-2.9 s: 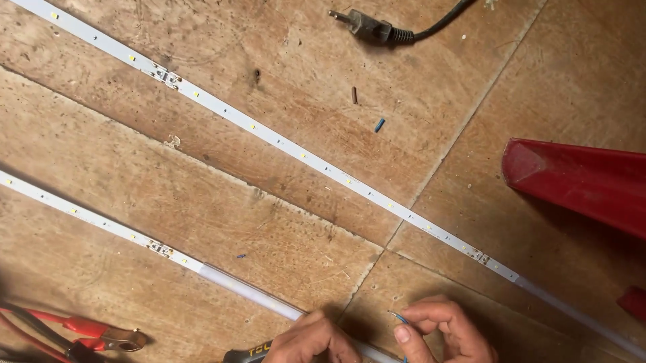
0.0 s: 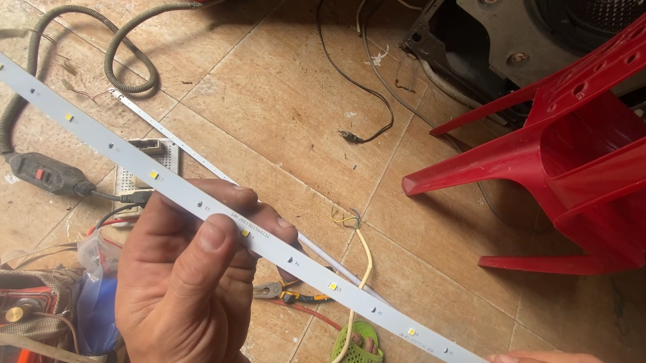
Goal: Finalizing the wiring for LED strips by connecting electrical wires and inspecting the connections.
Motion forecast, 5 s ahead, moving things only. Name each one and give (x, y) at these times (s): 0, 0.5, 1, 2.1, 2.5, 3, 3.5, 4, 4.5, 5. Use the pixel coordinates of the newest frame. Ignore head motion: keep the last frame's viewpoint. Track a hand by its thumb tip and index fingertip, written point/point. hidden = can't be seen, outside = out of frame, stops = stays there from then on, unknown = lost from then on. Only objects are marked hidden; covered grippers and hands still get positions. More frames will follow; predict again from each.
long white LED strip: (293, 262) (290, 273) (285, 268) (298, 257) (289, 251) (293, 240) (610, 134) outside (389, 154) (325, 174)
left hand: (213, 229)/(230, 190) (210, 242)/(232, 202) (215, 242)/(236, 203) (196, 223)/(212, 188) (207, 226)/(203, 179) (210, 211)/(215, 165) outside outside (362, 67)/(370, 8) (244, 128)/(251, 91)

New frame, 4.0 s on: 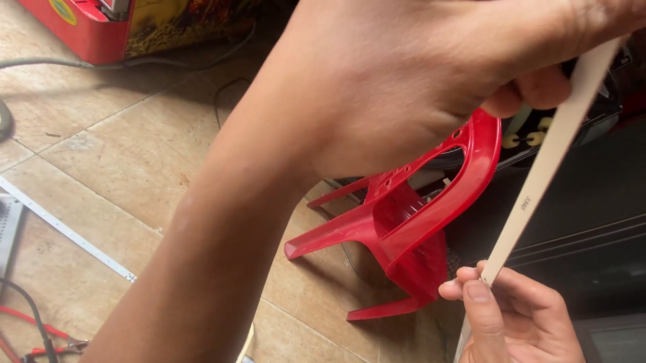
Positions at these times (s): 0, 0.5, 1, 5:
long white LED strip: (527, 202) (272, 202) (218, 220) (225, 229)
left hand: outside (156, 143)/(179, 96) (82, 180)/(103, 145) unknown
right hand: (473, 293)/(493, 277) (355, 320)/(361, 283) (322, 315)/(316, 290) unknown

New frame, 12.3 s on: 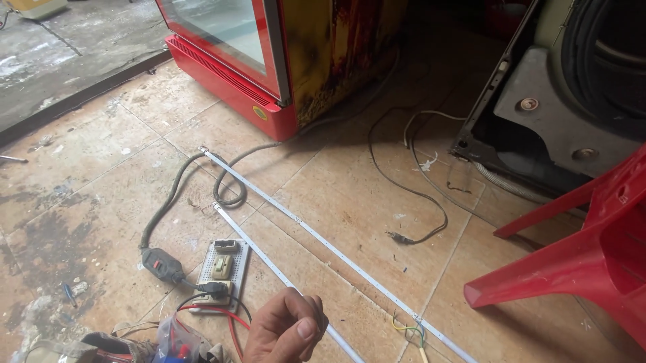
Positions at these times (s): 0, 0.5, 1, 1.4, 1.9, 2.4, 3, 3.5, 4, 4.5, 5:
cream power cable with stripped wires: (424, 355) (424, 355) (424, 355) (424, 355) (410, 318) (422, 341) (414, 331) stops
left hand: (311, 321)/(307, 328) (316, 314)/(309, 321) (343, 300)/(342, 302) (377, 322)/(371, 314) (389, 314)/(387, 315) (405, 345)/(403, 349) (407, 326)/(408, 331) (412, 326)/(410, 330) (411, 331)/(409, 334) stops

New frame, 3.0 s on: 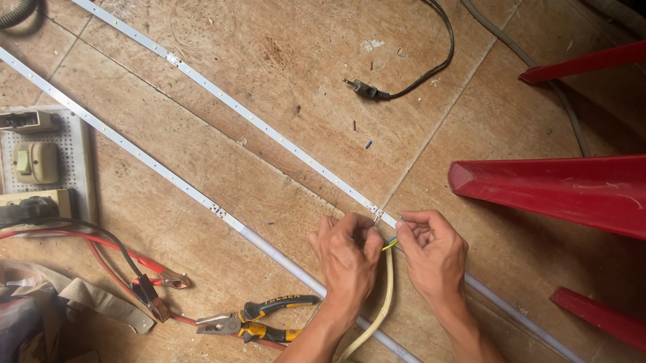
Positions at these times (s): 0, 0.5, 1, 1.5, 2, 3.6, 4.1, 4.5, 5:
cream power cable with stripped wires: (387, 302) (388, 293) (387, 294) (386, 296) (386, 297) hidden hidden hidden (350, 335)
right hand: (399, 229)/(403, 220) (392, 217)/(392, 212) (389, 216)/(387, 213) stops

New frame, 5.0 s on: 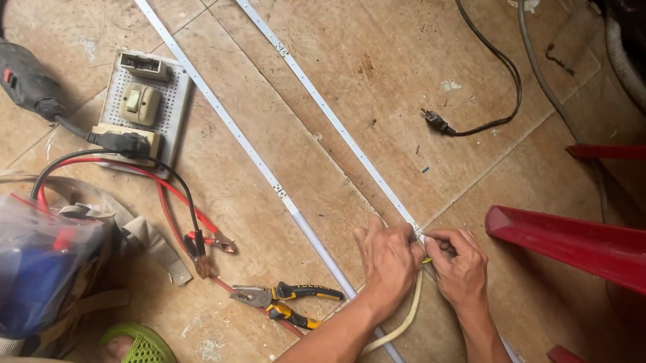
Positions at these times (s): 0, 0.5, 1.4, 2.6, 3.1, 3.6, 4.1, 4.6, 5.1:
right hand: (431, 244)/(432, 239) (432, 241)/(433, 238) (435, 241)/(436, 240) (431, 233)/(431, 231) stops

